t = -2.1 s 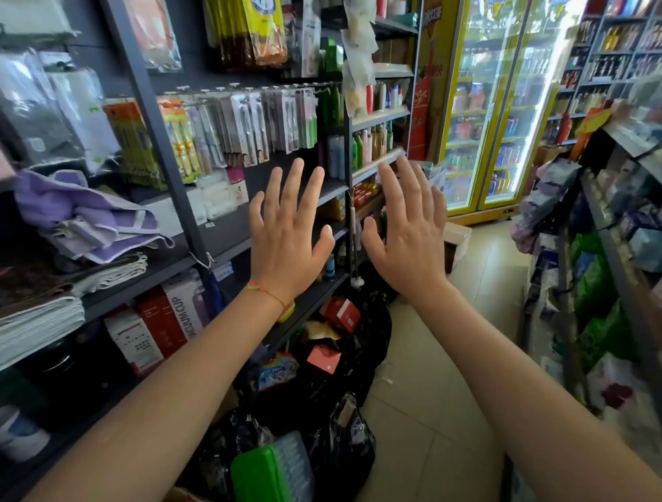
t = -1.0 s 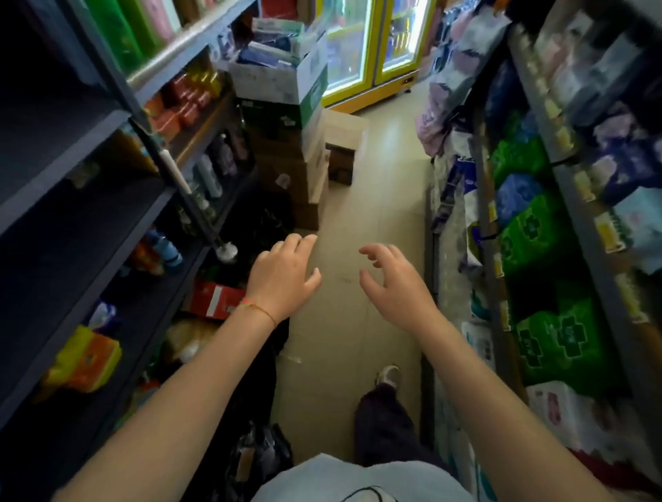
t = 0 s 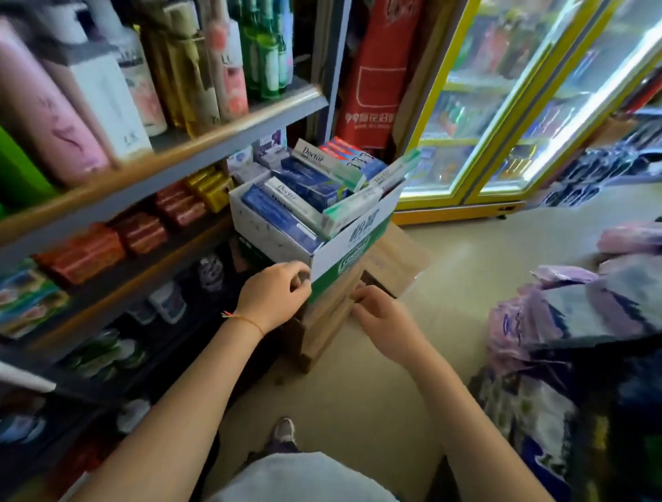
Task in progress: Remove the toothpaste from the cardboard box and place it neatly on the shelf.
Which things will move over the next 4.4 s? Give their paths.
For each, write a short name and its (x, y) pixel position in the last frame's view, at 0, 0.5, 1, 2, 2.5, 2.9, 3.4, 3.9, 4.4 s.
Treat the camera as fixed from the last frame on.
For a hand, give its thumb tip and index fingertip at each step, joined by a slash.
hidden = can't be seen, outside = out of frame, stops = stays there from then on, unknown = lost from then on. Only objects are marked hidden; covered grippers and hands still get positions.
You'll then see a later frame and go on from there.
blue and green toothpaste box: (279, 218) (279, 218) (279, 218) (279, 218) (279, 218) (279, 218) (289, 229) (281, 230) (269, 210)
white and green Doctor toothpaste box: (328, 166) (328, 166) (331, 167) (328, 161) (301, 188) (317, 182) (327, 190) (310, 158) (310, 158)
white and green Doctor toothpaste box: (391, 174) (391, 174) (391, 174) (349, 146) (326, 175) (331, 166) (338, 163) (327, 158) (327, 158)
white and green Doctor toothpaste box: (295, 204) (295, 204) (295, 204) (295, 204) (295, 204) (295, 204) (295, 204) (304, 215) (304, 215)
left hand: (307, 279)/(309, 272) (325, 177)/(319, 177) (347, 162)/(331, 152) (334, 120)/(329, 127) (308, 146)/(309, 161) (318, 139)/(316, 160) (274, 186)/(265, 182) (279, 193)/(261, 203) (248, 176)/(229, 178)
right hand: (352, 302)/(348, 297) (359, 169)/(352, 170) (359, 152)/(359, 153) (329, 115)/(334, 134) (325, 172)/(331, 165) (332, 156)/(334, 160) (306, 155)/(297, 146) (295, 208)/(272, 189) (289, 200)/(270, 185)

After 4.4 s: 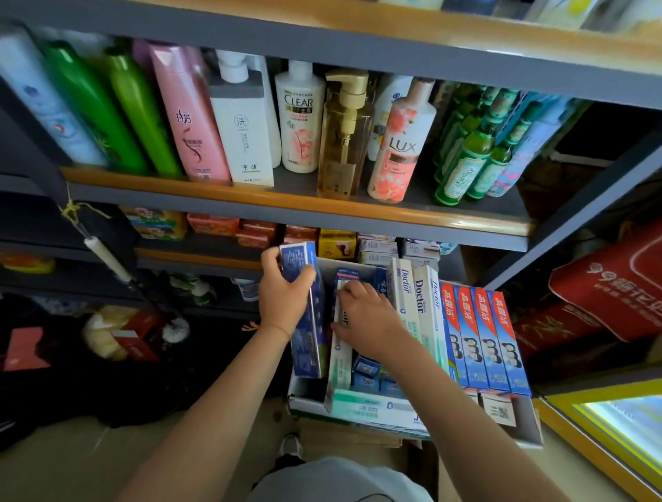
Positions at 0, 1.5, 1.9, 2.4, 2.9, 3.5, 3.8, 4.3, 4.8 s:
all-blue toothpaste box: (367, 362) (367, 362) (393, 332) (360, 313) (294, 331) outside outside outside outside
blue and green toothpaste box: (305, 311) (317, 337) (336, 349) (305, 344) (258, 378) outside outside outside outside
white and green Doctor toothpaste box: (407, 302) (407, 302) (407, 302) (382, 315) (350, 332) (96, 462) hidden hidden hidden
white and green Doctor toothpaste box: (340, 347) (402, 312) (410, 315) (397, 320) (315, 322) (315, 322) hidden hidden hidden
left hand: (308, 266)/(291, 255) (363, 302)/(335, 273) (397, 324)/(361, 303) (343, 301)/(338, 291) (286, 325)/(278, 308) outside outside outside outside
right hand: (330, 320)/(337, 288) (395, 306)/(404, 271) (407, 307)/(415, 273) (382, 303)/(395, 282) (332, 303)/(341, 289) outside outside outside outside

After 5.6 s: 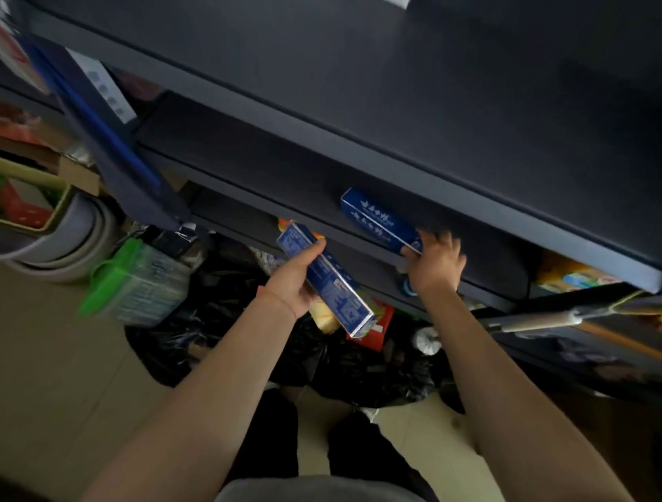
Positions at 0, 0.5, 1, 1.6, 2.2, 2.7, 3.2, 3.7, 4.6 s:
all-blue toothpaste box: (381, 221) (400, 215) stops
blue and green toothpaste box: (325, 279) (341, 302) (380, 305) (386, 245) (387, 234) (393, 233) (390, 226) stops
left hand: (330, 244)/(330, 250) (351, 265)/(369, 279) (384, 319)/(372, 305) (353, 263)/(335, 228) (361, 258)/(382, 212) (365, 258)/(390, 211) (511, 382)/(505, 375) outside outside
right hand: (409, 246)/(423, 226) (372, 278)/(367, 272) (403, 267)/(398, 287) (398, 261)/(404, 235) (389, 271)/(403, 230) (392, 270)/(412, 230) (543, 425)/(531, 423) outside outside

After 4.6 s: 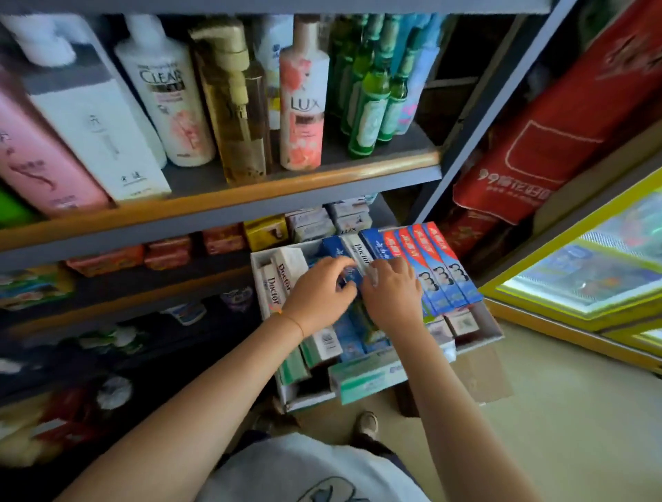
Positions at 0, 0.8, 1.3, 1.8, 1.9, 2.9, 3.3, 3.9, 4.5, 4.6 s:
blue and green toothpaste box: (339, 259) (396, 286) (212, 453) hidden hidden outside outside outside outside outside
blue and green toothpaste box: (379, 252) (406, 268) (282, 362) hidden outside outside outside outside outside outside
left hand: (353, 283)/(355, 263) (379, 285)/(372, 264) (196, 328)/(225, 331) outside outside outside outside outside outside outside
right hand: (369, 275)/(377, 265) (381, 280)/(381, 269) (272, 311)/(270, 288) outside outside outside outside outside outside outside

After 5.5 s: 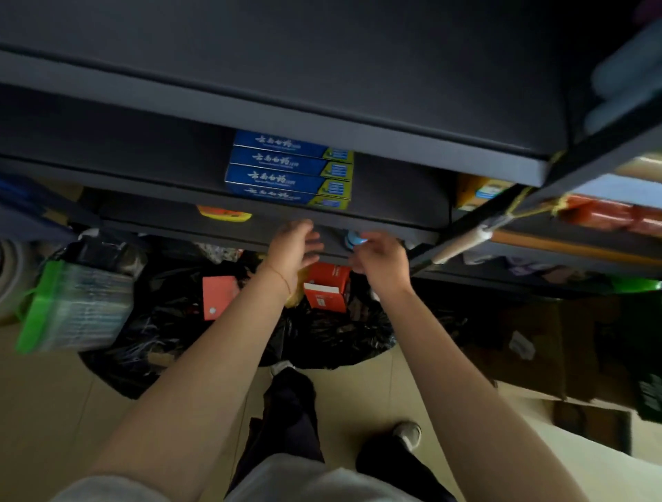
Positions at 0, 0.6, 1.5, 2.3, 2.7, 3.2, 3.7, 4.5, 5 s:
white and green Doctor toothpaste box: outside outside outside outside outside outside outside (290, 264) (269, 233)
white and green Doctor toothpaste box: hidden outside outside outside outside hidden outside (297, 241) (264, 217)
left hand: (309, 224)/(314, 226) outside outside outside outside outside (379, 490)/(357, 439) (291, 234)/(290, 229) (272, 210)/(274, 208)
right hand: (360, 250)/(357, 238) outside outside outside outside outside outside/(431, 500) (354, 254)/(347, 253) (324, 238)/(328, 218)

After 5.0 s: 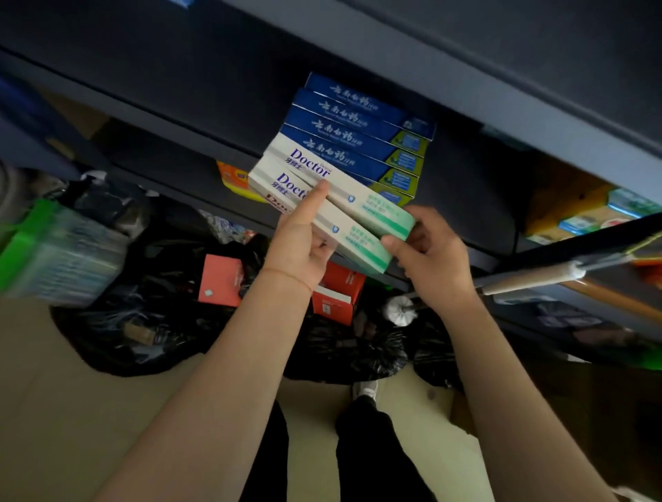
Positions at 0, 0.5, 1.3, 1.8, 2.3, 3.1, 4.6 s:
white and green Doctor toothpaste box: (320, 215) (329, 202) (340, 186) (370, 138) (379, 115) (449, 122) hidden
white and green Doctor toothpaste box: (342, 186) (388, 129) (398, 102) (398, 102) (398, 102) hidden hidden
left hand: (331, 188)/(328, 188) (339, 184)/(332, 183) (342, 175)/(338, 167) (337, 155)/(339, 163) (344, 188)/(340, 147) (500, 319)/(509, 319) outside
right hand: (384, 236)/(395, 214) (419, 145)/(435, 138) (447, 136)/(466, 126) (431, 159)/(422, 169) (430, 133)/(428, 151) (584, 355)/(572, 350) outside

